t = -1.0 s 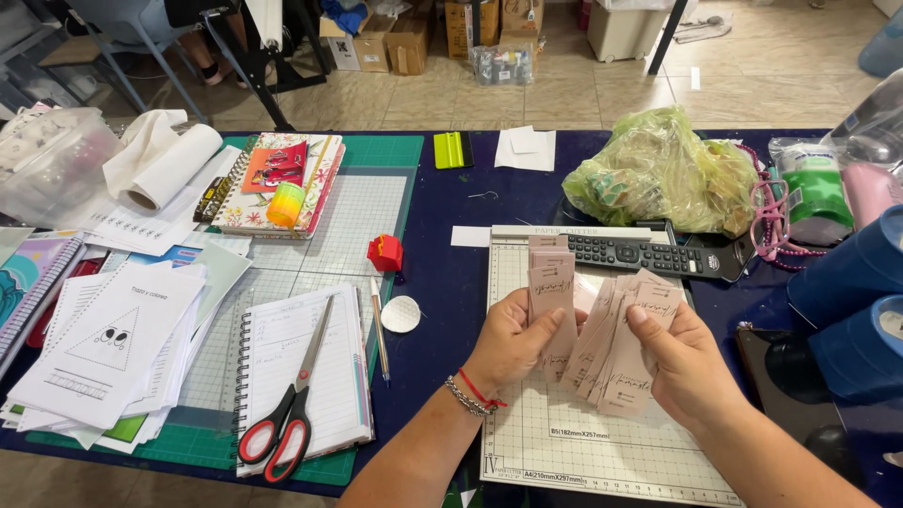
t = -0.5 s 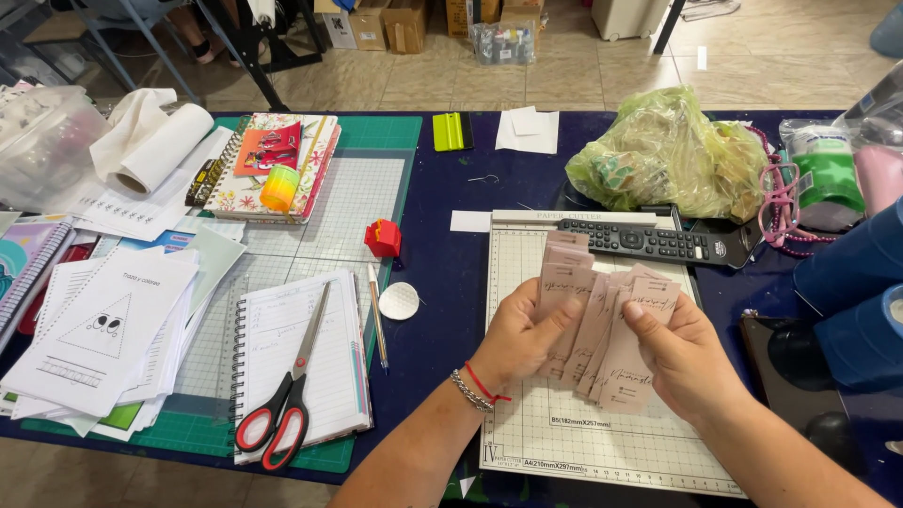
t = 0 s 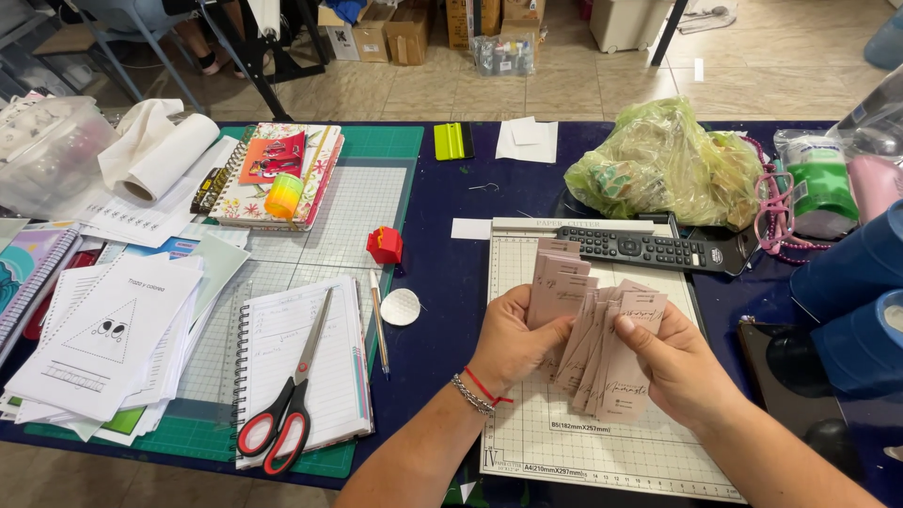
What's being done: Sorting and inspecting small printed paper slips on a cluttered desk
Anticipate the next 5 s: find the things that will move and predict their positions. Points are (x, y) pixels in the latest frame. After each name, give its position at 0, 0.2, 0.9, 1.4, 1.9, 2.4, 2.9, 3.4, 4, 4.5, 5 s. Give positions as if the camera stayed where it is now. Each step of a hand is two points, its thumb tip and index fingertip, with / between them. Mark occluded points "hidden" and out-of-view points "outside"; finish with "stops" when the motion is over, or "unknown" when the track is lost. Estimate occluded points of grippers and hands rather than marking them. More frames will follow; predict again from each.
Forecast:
left hand: (577, 321)/(567, 302) (581, 319)/(569, 300) (581, 321)/(567, 303) (568, 309)/(563, 304) (561, 302)/(569, 301) (572, 310)/(568, 301) (566, 305)/(562, 299) (560, 301)/(557, 290) (572, 313)/(568, 317) (566, 306)/(561, 313) (574, 313)/(565, 309)
right hand: (622, 319)/(616, 308) (625, 318)/(617, 302) (629, 315)/(619, 291) (627, 316)/(616, 290) (635, 307)/(622, 280) (633, 309)/(625, 289) (638, 307)/(629, 280) (641, 306)/(631, 279) (634, 310)/(618, 282) stops

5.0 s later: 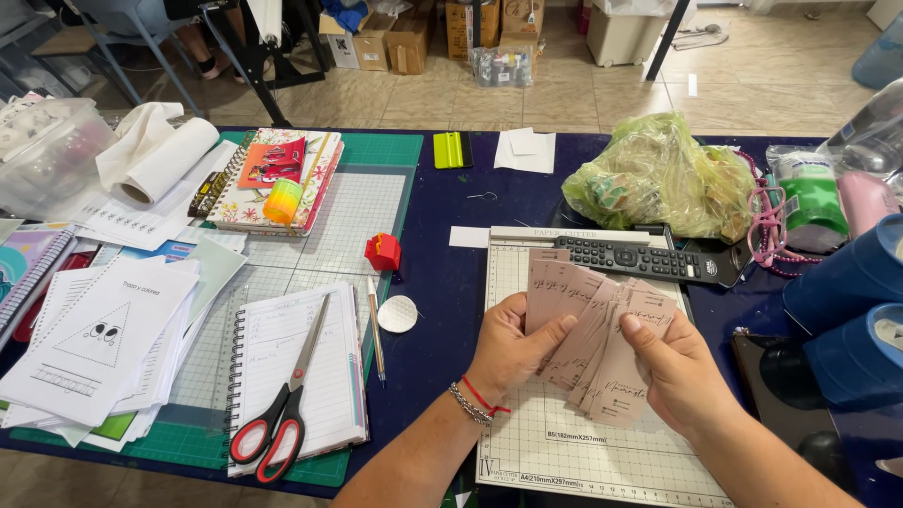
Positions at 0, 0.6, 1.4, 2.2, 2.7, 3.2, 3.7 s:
stack of pink printed paper slips: (600, 336) (600, 334) (604, 336) (611, 337) (619, 347) (611, 350) (580, 337)
left hand: (571, 321)/(562, 317) (560, 310)/(563, 301) (568, 318)/(566, 312) (569, 319)/(555, 344) (597, 349)/(603, 343) (605, 380)/(608, 356) (542, 346)/(540, 297)
right hand: (629, 320)/(616, 293) (632, 321)/(619, 296) (631, 322)/(617, 294) (636, 317)/(620, 287) (633, 323)/(623, 300) (608, 371)/(636, 275) (614, 381)/(602, 323)

